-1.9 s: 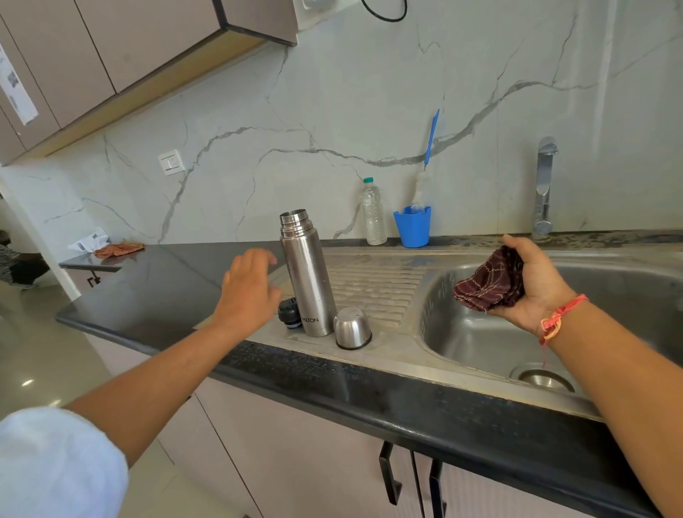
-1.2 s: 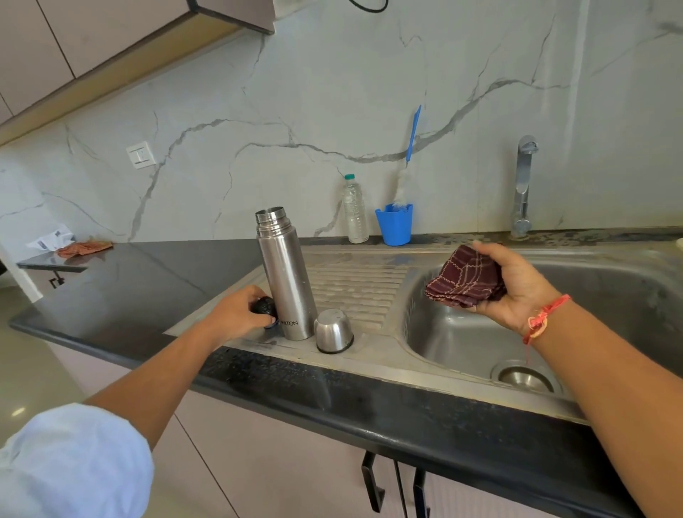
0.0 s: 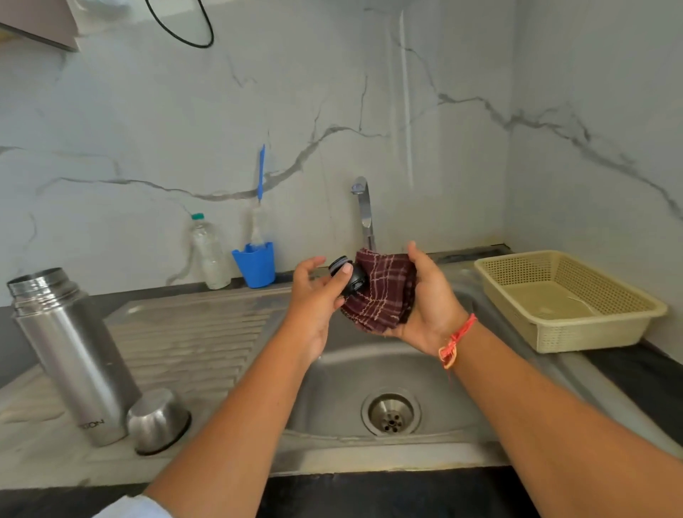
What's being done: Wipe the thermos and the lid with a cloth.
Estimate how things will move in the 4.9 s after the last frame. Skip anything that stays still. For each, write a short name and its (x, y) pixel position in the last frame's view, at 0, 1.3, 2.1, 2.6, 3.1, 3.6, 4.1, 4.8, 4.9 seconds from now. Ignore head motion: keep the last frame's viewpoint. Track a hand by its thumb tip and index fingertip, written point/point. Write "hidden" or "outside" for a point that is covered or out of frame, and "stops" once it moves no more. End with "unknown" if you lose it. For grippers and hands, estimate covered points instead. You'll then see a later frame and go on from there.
maroon checked cloth: (382, 290) (364, 284) (387, 311) (381, 292) (376, 291) (391, 318) (385, 309) (374, 295) (373, 294)
black thermos stopper: (348, 274) (345, 281) (360, 277) (354, 272) (356, 296) (364, 294) (358, 280) (346, 288) (344, 288)
left hand: (350, 267)/(333, 261) (352, 280)/(351, 279) (360, 289)/(356, 266) (353, 278)/(350, 265) (353, 288)/(359, 292) (366, 303)/(370, 277) (357, 291)/(361, 264) (339, 267)/(355, 280) (339, 268)/(357, 283)
right hand: (410, 246)/(364, 266) (356, 283)/(357, 250) (381, 273)/(361, 289) (369, 281)/(373, 253) (361, 295)/(358, 265) (382, 268)/(359, 290) (378, 273)/(365, 273) (356, 298)/(360, 259) (353, 304)/(358, 260)

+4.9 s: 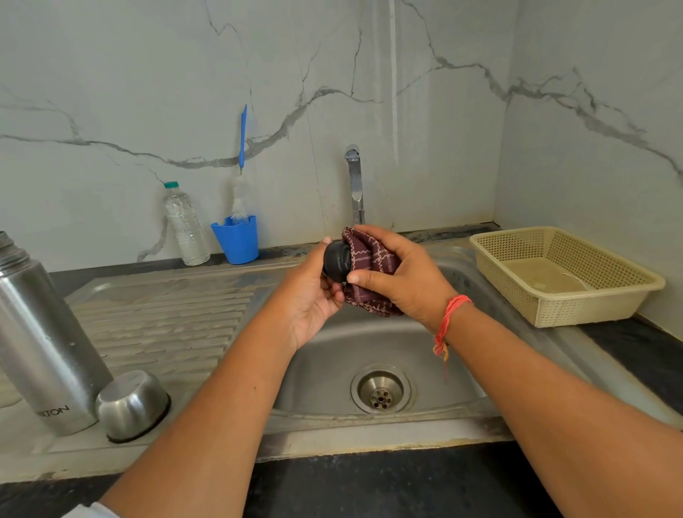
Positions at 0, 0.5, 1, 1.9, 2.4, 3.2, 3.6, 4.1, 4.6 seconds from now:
maroon checked cloth: (370, 268) (372, 273) (381, 284) (361, 277) (360, 279) (388, 268) (376, 274) (372, 288) (363, 278)
black thermos stopper: (338, 262) (342, 253) (358, 252) (330, 274) (332, 276) (343, 294) (319, 264) (335, 278) (336, 273)
left hand: (333, 240)/(351, 257) (331, 237)/(352, 254) (354, 247)/(357, 246) (328, 238)/(346, 254) (335, 242)/(339, 259) (381, 280)/(366, 276) (345, 263)/(343, 253) (351, 254)/(348, 249) (338, 249)/(347, 262)
right hand: (349, 278)/(354, 231) (348, 263)/(357, 232) (376, 245)/(366, 234) (353, 287)/(336, 261) (361, 284)/(337, 264) (380, 253)/(377, 241) (372, 273)/(383, 263) (354, 281)/(361, 262) (361, 288)/(346, 270)

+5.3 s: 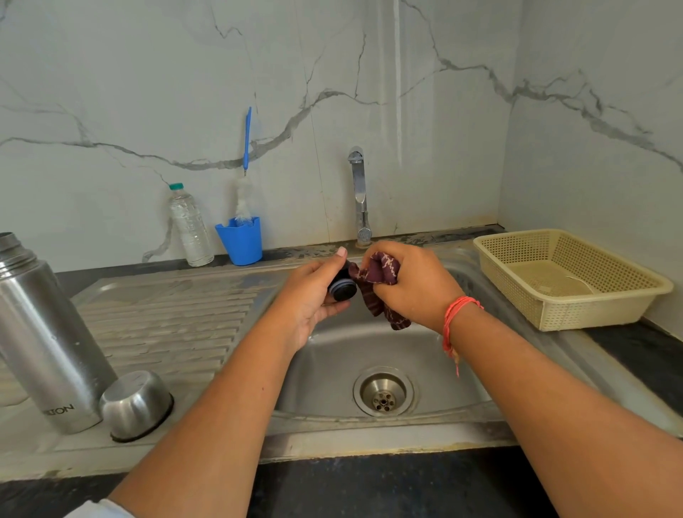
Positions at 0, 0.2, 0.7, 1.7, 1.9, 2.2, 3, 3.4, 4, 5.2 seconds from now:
maroon checked cloth: (379, 279) (385, 279) (378, 283) (390, 273) (390, 274) (392, 295) (394, 283) (392, 294) (395, 291) (381, 283)
black thermos stopper: (343, 283) (343, 280) (342, 283) (355, 277) (356, 279) (357, 267) (359, 251) (355, 272) (358, 279) (346, 251)
left hand: (346, 250)/(350, 267) (343, 246)/(350, 268) (339, 248)/(350, 268) (351, 250)/(358, 265) (353, 251)/(359, 268) (346, 245)/(355, 255) (369, 276)/(362, 236) (364, 281)/(357, 263) (376, 295)/(362, 258) (357, 266)/(341, 237)
right hand: (380, 282)/(364, 270) (377, 278)/(363, 268) (366, 289)/(359, 274) (379, 273)/(379, 262) (379, 274)/(378, 263) (378, 275)/(382, 266) (387, 264)/(375, 270) (383, 275)/(384, 268) (382, 276)/(381, 268) (377, 280)/(367, 262)

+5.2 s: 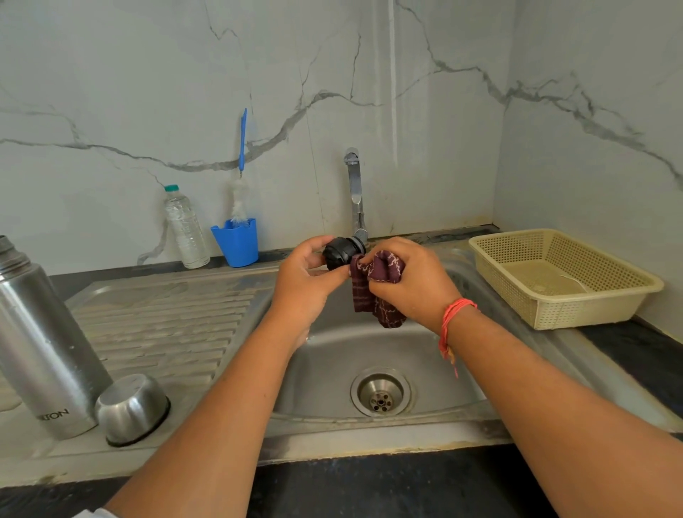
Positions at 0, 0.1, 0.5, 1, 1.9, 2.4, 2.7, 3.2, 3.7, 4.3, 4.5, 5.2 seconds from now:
maroon checked cloth: (378, 284) (377, 286) (381, 285) (388, 287) (394, 278) (381, 291) (381, 289) (395, 295) (388, 289) (383, 289) (384, 295) (362, 318)
black thermos stopper: (343, 252) (343, 248) (351, 247) (358, 257) (350, 268) (343, 282) (346, 279) (363, 273) (347, 269) (318, 268) (322, 288) (260, 303)
left hand: (354, 267)/(337, 238) (349, 259)/(337, 241) (348, 251)/(357, 254) (352, 261)/(362, 261) (365, 277)/(357, 253) (343, 250)/(359, 279) (346, 251)/(363, 278) (372, 294)/(367, 256) (339, 251)/(356, 267) (341, 273)/(323, 253) (340, 299)/(329, 270) (265, 284)/(263, 284)
right hand: (373, 280)/(363, 263) (373, 278)/(364, 261) (375, 266)/(376, 257) (379, 266)/(371, 260) (373, 259)/(377, 250) (355, 284)/(356, 255) (355, 278)/(360, 252) (379, 262)/(366, 271) (365, 275)/(372, 252) (361, 283)/(363, 260) (359, 288)/(362, 264) (335, 313)/(336, 291)

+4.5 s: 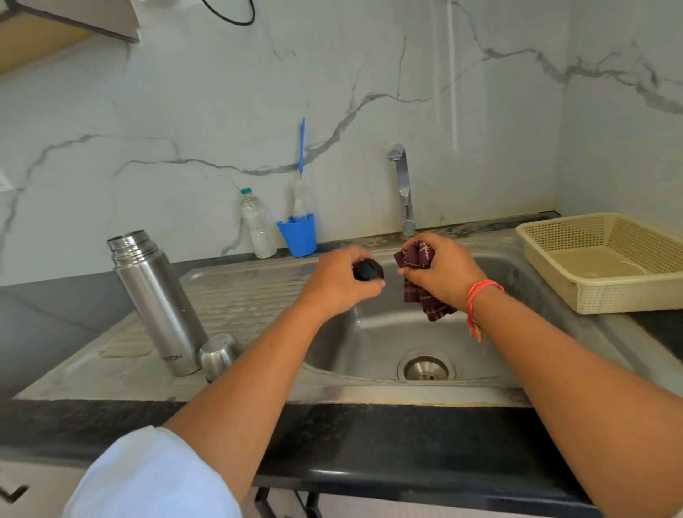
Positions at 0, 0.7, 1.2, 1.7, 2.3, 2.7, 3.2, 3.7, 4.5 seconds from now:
maroon checked cloth: (423, 278) (401, 297) (386, 306) (391, 305) (394, 304) (397, 304) (396, 306) (367, 314) (390, 280)
black thermos stopper: (367, 271) (314, 281) (141, 321) (127, 360) (129, 347) (147, 353) stops
steel thermos cup lid: (220, 356) (220, 356) (220, 356) (220, 356) (220, 356) (220, 356) (220, 356) (234, 362) (335, 262)
left hand: (382, 280)/(373, 256) (318, 266)/(317, 267) (144, 322)/(138, 306) (152, 359)/(123, 348) (144, 339)/(136, 330) (159, 347)/(132, 353) (142, 355)/(115, 341) (238, 361)/(249, 325) (344, 256)/(339, 238)
right hand: (400, 271)/(403, 250) (377, 292)/(378, 273) (361, 303)/(358, 282) (367, 302)/(365, 280) (369, 301)/(368, 281) (371, 299)/(370, 278) (369, 303)/(369, 281) (353, 320)/(343, 299) (377, 265)/(382, 246)

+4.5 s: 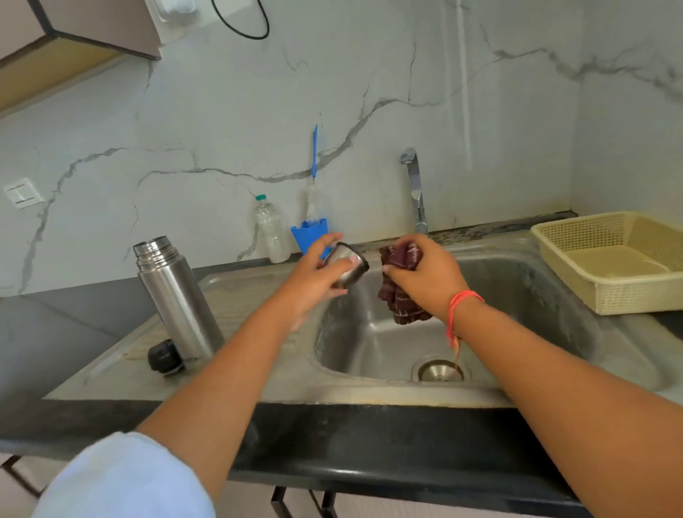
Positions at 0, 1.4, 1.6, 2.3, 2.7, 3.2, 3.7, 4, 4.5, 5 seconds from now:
maroon checked cloth: (401, 282) (412, 262) (389, 269) (424, 279) (404, 271) (421, 279) (423, 273) (443, 266) (418, 279) (444, 267)
steel thermos cup lid: (347, 265) (390, 258) (378, 267) (396, 274) (388, 283) (406, 250) (400, 266) (415, 260) (395, 261) (423, 244)
left hand: (356, 258)/(351, 241) (368, 238)/(397, 254) (367, 245)/(387, 245) (381, 253)/(399, 258) (385, 269)/(399, 264) (397, 261)/(408, 250) (403, 288)/(418, 285) (409, 274)/(423, 258) (388, 286)/(413, 274) (417, 264)/(429, 250)
right hand: (389, 267)/(393, 249) (399, 268)/(394, 242) (383, 283)/(367, 242) (415, 243)/(408, 250) (387, 276)/(386, 261) (424, 249)/(406, 254) (410, 258)/(407, 247) (436, 242)/(419, 246) (417, 256)/(407, 260) (437, 237)/(412, 240)

